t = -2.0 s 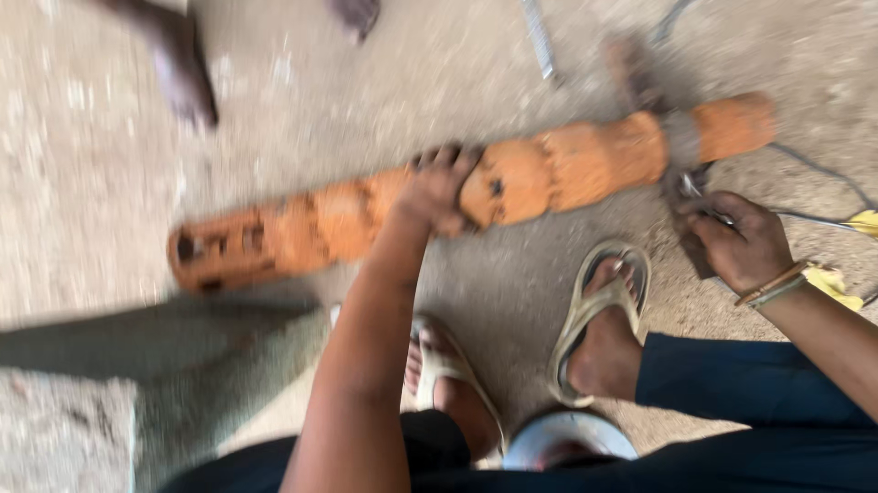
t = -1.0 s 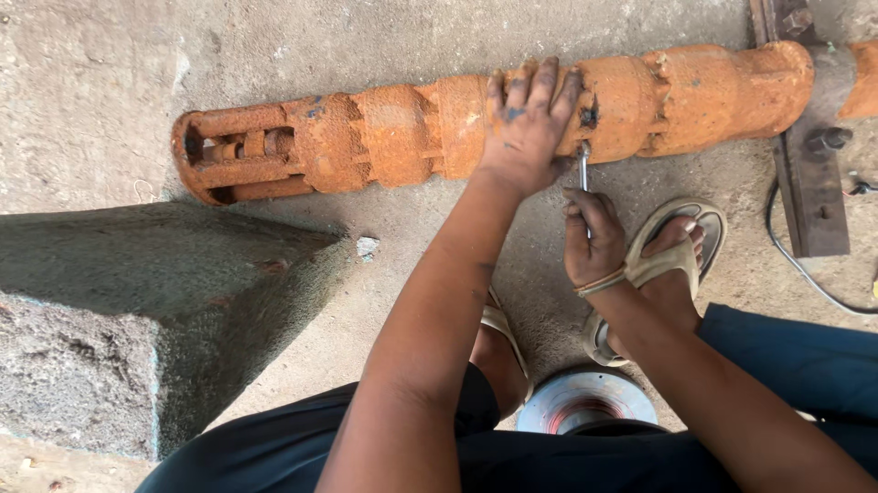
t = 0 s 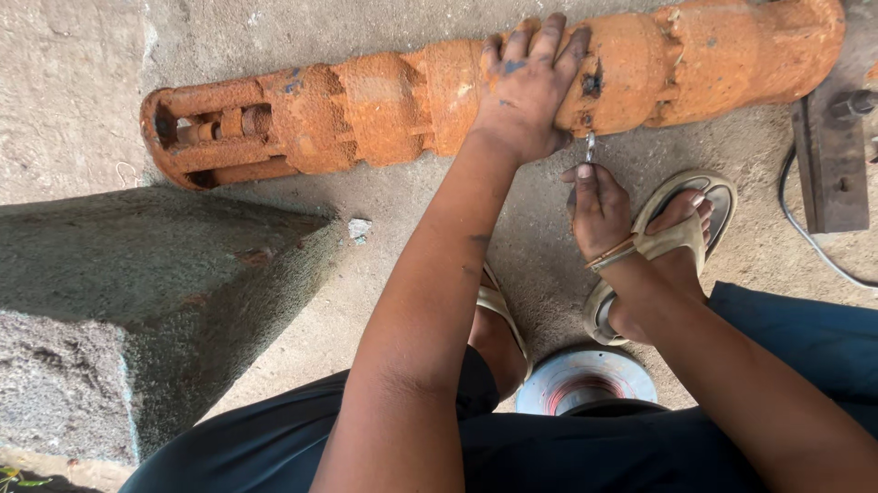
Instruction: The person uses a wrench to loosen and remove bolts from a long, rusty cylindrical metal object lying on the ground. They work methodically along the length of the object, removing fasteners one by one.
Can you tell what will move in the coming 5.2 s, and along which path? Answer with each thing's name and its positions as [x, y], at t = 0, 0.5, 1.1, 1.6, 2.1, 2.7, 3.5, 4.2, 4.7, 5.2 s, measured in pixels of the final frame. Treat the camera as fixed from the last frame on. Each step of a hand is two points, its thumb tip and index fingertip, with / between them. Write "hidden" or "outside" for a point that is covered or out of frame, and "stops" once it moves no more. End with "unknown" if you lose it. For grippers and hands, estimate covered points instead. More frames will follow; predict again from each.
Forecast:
long rusty cylindrical pump: [556, 85] [556, 89] [559, 91] [556, 96] [563, 85] [565, 88] [565, 85] [551, 89] [555, 86] [551, 108]
small steel wrench: [589, 167] [589, 171] [588, 169] [582, 163] [586, 160] [591, 161] [591, 156] [581, 166] [584, 167] [580, 183]
left hand: [559, 142]/[583, 26] [561, 143]/[584, 25] [559, 144]/[586, 25] [568, 153]/[585, 30] [566, 150]/[585, 27] [564, 146]/[593, 27] [565, 148]/[587, 22] [552, 146]/[569, 22] [565, 135]/[571, 28] [577, 142]/[579, 57]
right hand: [583, 167]/[563, 181] [590, 168]/[572, 186] [590, 162]/[574, 180] [581, 142]/[574, 164] [589, 159]/[577, 178] [590, 156]/[579, 168] [594, 147]/[583, 169] [581, 154]/[567, 195] [585, 156]/[582, 193] [573, 175]/[570, 194]

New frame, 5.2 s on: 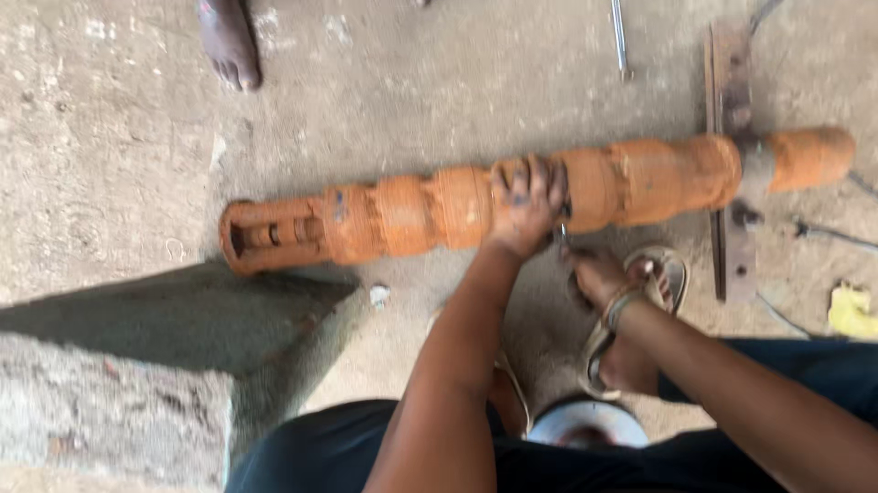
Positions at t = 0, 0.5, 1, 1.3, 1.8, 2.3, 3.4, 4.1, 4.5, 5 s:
long rusty cylindrical pump: [540, 196] [544, 198] [540, 191] [541, 191] [544, 184] [542, 179] [541, 183] [537, 180] stops
small steel wrench: [567, 253] [570, 270] [564, 244] [568, 243] [586, 262] [571, 232] [576, 264] [570, 231] [564, 232] [575, 229]
left hand: [562, 221]/[560, 161] [553, 247]/[559, 154] [546, 236]/[555, 148] [550, 235]/[557, 147] [550, 227]/[559, 140] [546, 221]/[558, 134] [567, 181]/[562, 141] [564, 183]/[554, 144] stops
right hand: [561, 247]/[559, 262] [566, 276]/[560, 281] [558, 249]/[558, 246] [564, 248]/[562, 245] [569, 262]/[575, 265] [561, 233]/[564, 235] [560, 263]/[564, 270] [558, 227]/[561, 232] [556, 222]/[558, 226] [568, 232]/[559, 241]

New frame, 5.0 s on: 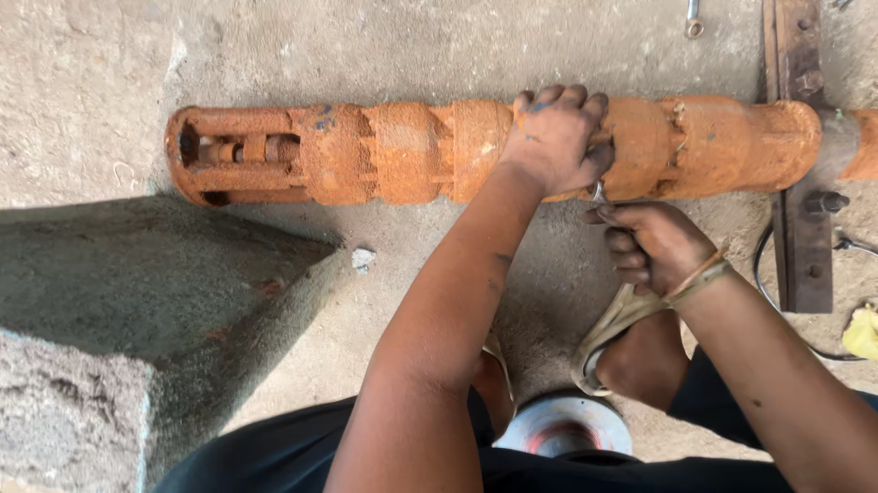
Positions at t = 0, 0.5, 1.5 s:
small steel wrench: [605, 214] [594, 231] [580, 204]
left hand: [603, 154]/[598, 103] [600, 160]/[595, 113] [591, 147]/[580, 102]
right hand: [596, 216]/[582, 225] [587, 234]/[580, 242] [577, 201]/[564, 220]

